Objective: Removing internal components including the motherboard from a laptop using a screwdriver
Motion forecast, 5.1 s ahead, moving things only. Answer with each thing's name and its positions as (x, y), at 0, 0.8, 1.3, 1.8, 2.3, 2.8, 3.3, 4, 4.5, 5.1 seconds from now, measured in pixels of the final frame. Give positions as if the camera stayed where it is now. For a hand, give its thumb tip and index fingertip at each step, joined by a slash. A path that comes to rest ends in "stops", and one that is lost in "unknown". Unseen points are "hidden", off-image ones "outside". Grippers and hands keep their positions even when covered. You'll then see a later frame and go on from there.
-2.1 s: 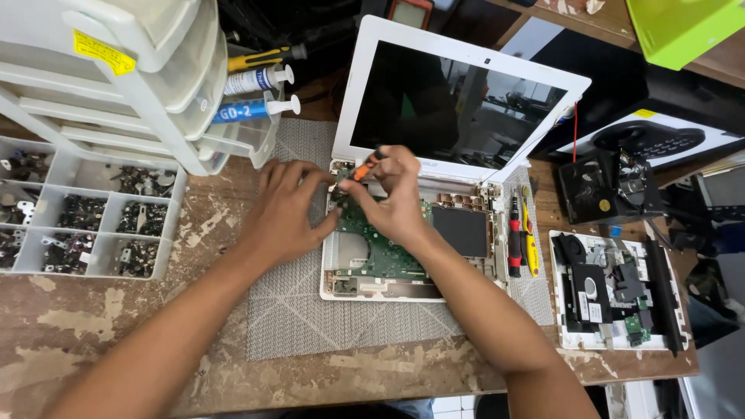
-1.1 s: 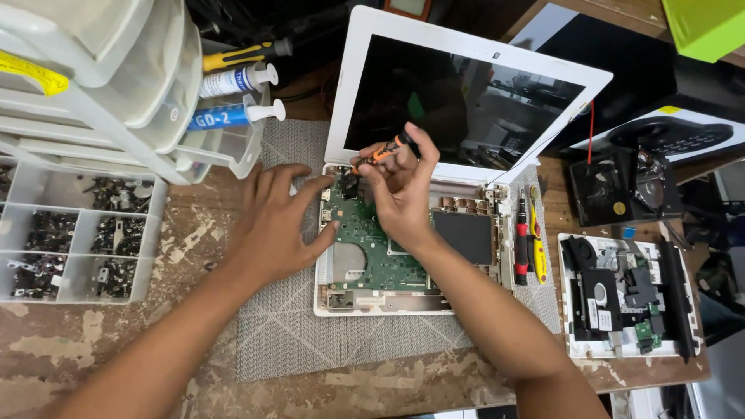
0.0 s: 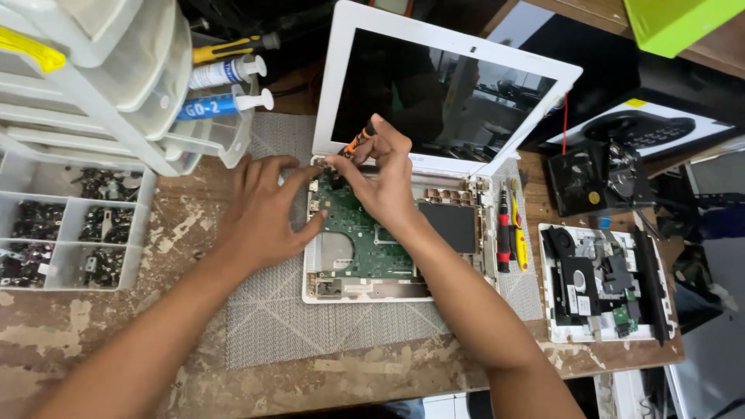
orange and black screwdriver: (356, 142) (438, 134) (482, 178) (469, 181) (459, 184) (465, 183) (482, 178) (478, 181) (460, 189) (440, 205)
left hand: (322, 214)/(319, 168) (336, 238)/(341, 193) (337, 240)/(341, 197) (348, 240)/(347, 192) (352, 244)/(348, 198) (378, 323)/(395, 247) (374, 313)/(388, 247) (375, 291)/(389, 226) (381, 297)/(383, 248) (374, 285)/(385, 224)
right hand: (339, 160)/(379, 119) (431, 138)/(488, 96) (474, 182)/(527, 152) (460, 185)/(512, 155) (450, 189)/(501, 155) (464, 182)/(502, 153) (480, 176)/(522, 150) (472, 179)/(518, 149) (449, 192)/(495, 157) (424, 218)/(453, 174)

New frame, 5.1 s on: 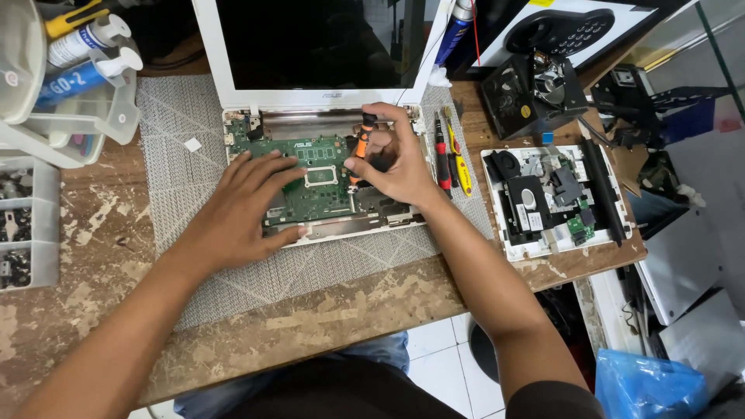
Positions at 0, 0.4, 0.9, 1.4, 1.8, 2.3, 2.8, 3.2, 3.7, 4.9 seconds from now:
orange and black screwdriver: (362, 144) (359, 152) (355, 165) (354, 176) (363, 187) (361, 185) (362, 183) (359, 183) (362, 184) (408, 158)
left hand: (307, 235)/(307, 174) (306, 235)/(306, 178) (304, 233)/(306, 180) (317, 254)/(327, 225) (326, 260)/(336, 228) (326, 260)/(335, 227) (325, 260)/(333, 229) (327, 260)/(335, 228) (326, 257)/(334, 228) (269, 209)/(291, 194)
right hand: (350, 161)/(366, 109) (350, 166)/(364, 118) (345, 179)/(354, 137) (348, 189)/(351, 154) (359, 196)/(368, 168) (347, 195)/(367, 165) (351, 193)/(370, 166) (350, 195)/(369, 166) (348, 193)/(372, 167) (392, 160)/(444, 126)

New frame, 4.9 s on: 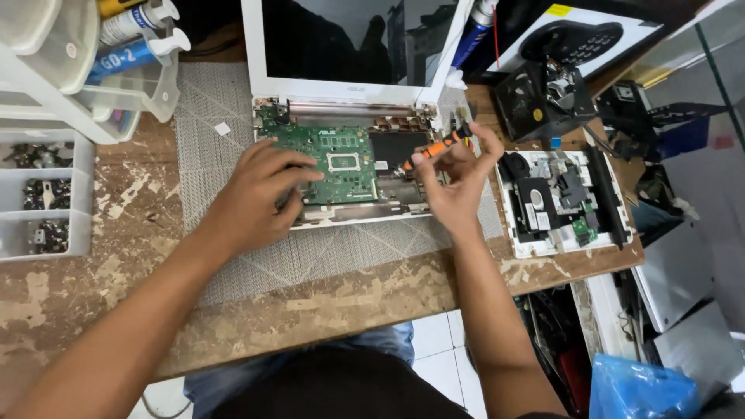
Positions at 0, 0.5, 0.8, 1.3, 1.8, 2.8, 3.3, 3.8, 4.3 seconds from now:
orange and black screwdriver: (433, 151) (433, 159) (441, 149) (427, 149) (423, 146) (419, 149) (424, 146) (423, 136) (418, 105)
white laptop with exposed motherboard: (347, 107) (347, 107) (347, 107) (347, 107) (353, 107) (363, 108) (359, 112) stops
left hand: (300, 193)/(321, 181) (329, 236)/(330, 203) (330, 235)/(334, 188) (338, 244)/(341, 153) outside (286, 28)/outside (327, 80)/(328, 1) (351, 184)/(350, 141) (350, 183)/(342, 139)
right hand: (417, 154)/(470, 122) (417, 166)/(469, 131) (428, 155)/(480, 117) (425, 157)/(462, 118) (418, 146)/(446, 116) (417, 144)/(444, 117) (422, 143)/(451, 113) (421, 136)/(458, 101) (414, 107)/(453, 71)

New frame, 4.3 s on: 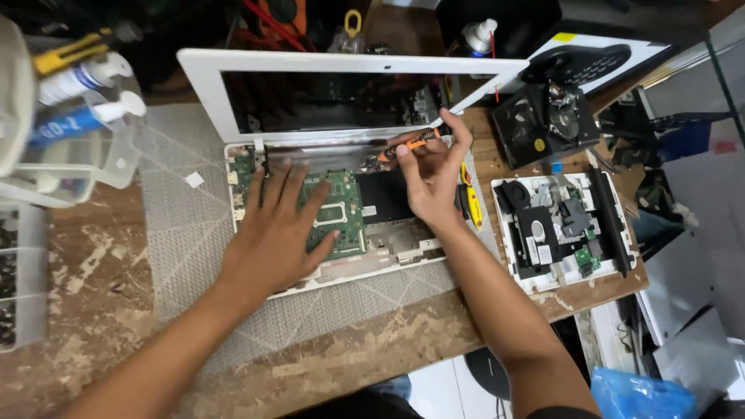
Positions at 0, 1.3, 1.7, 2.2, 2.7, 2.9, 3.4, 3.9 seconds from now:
orange and black screwdriver: (407, 147) (401, 151) (408, 164) (445, 172) (378, 231) (332, 287) (183, 255) (203, 245)
left hand: (335, 234)/(325, 186) (315, 230)/(275, 179) (312, 229)/(274, 178) (307, 232)/(270, 179) (337, 233)/(326, 211) (337, 227)/(330, 246) (203, 221)/(190, 241) (214, 201)/(182, 228)
right hand: (404, 148)/(445, 111) (400, 150)/(435, 110) (398, 151)/(421, 113) (423, 172)/(423, 148) (365, 205)/(368, 175) (328, 266)/(315, 215) (381, 182)/(380, 171) (454, 159)/(461, 174)

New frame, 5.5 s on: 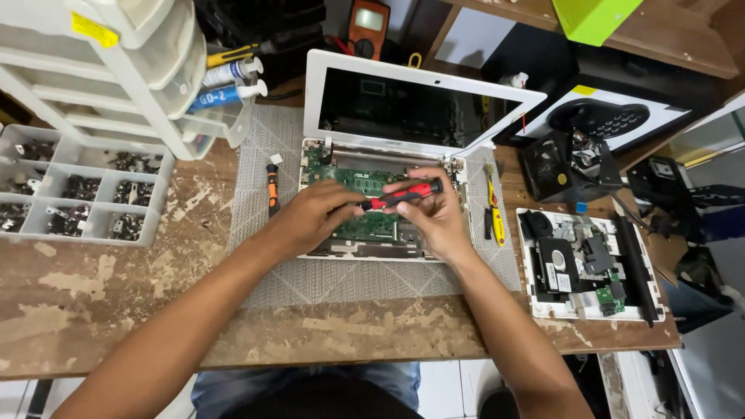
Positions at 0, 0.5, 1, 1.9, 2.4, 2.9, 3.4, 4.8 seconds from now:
red and black screwdriver: (398, 196) (436, 178) (420, 186) (417, 189) (355, 114) (304, 93) (305, 92) (293, 95)
left hand: (359, 210)/(368, 202) (321, 170)/(320, 138) (300, 107)/(313, 125) (326, 173)/(302, 115) (326, 209)/(308, 134) (319, 205)/(300, 139) (322, 203)/(306, 147) (320, 203)/(305, 148)
right hand: (399, 206)/(411, 173) (447, 175)/(455, 162) (430, 174)/(434, 162) (427, 175)/(433, 168) (371, 132)/(406, 89) (323, 116)/(342, 72) (321, 117)/(337, 74) (312, 126)/(317, 81)

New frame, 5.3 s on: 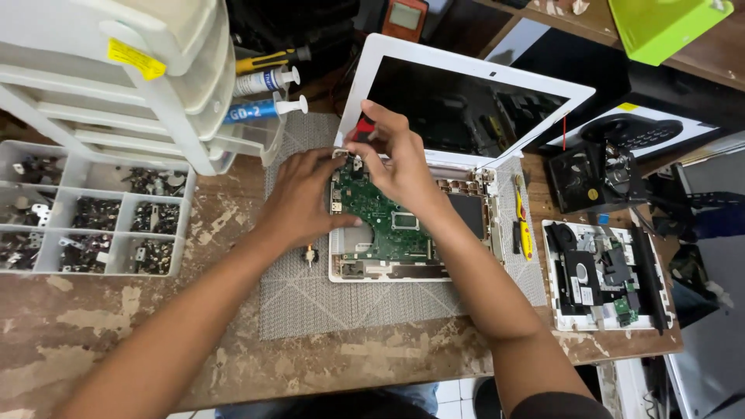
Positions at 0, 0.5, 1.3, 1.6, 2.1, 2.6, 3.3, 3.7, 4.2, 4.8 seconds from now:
red and black screwdriver: (361, 132) (364, 130) (360, 134) (406, 137) (421, 147) (409, 151) (387, 151) (386, 150) (427, 146) (383, 151)
left hand: (360, 224)/(343, 162) (360, 229)/(341, 163) (359, 229)/(342, 162) (361, 227)/(346, 168) (360, 221)/(349, 164) (358, 221)/(346, 165) (357, 222)/(361, 190) (356, 222)/(361, 191) (361, 221)/(354, 172) (351, 206)/(341, 158)
right hand: (353, 142)/(365, 99) (354, 143)/(373, 99) (348, 143)/(362, 97) (395, 145)/(449, 102) (411, 149)/(466, 117) (398, 156)/(446, 118) (375, 162)/(400, 118) (373, 159)/(401, 116) (418, 147)/(480, 113) (371, 161)/(415, 118)

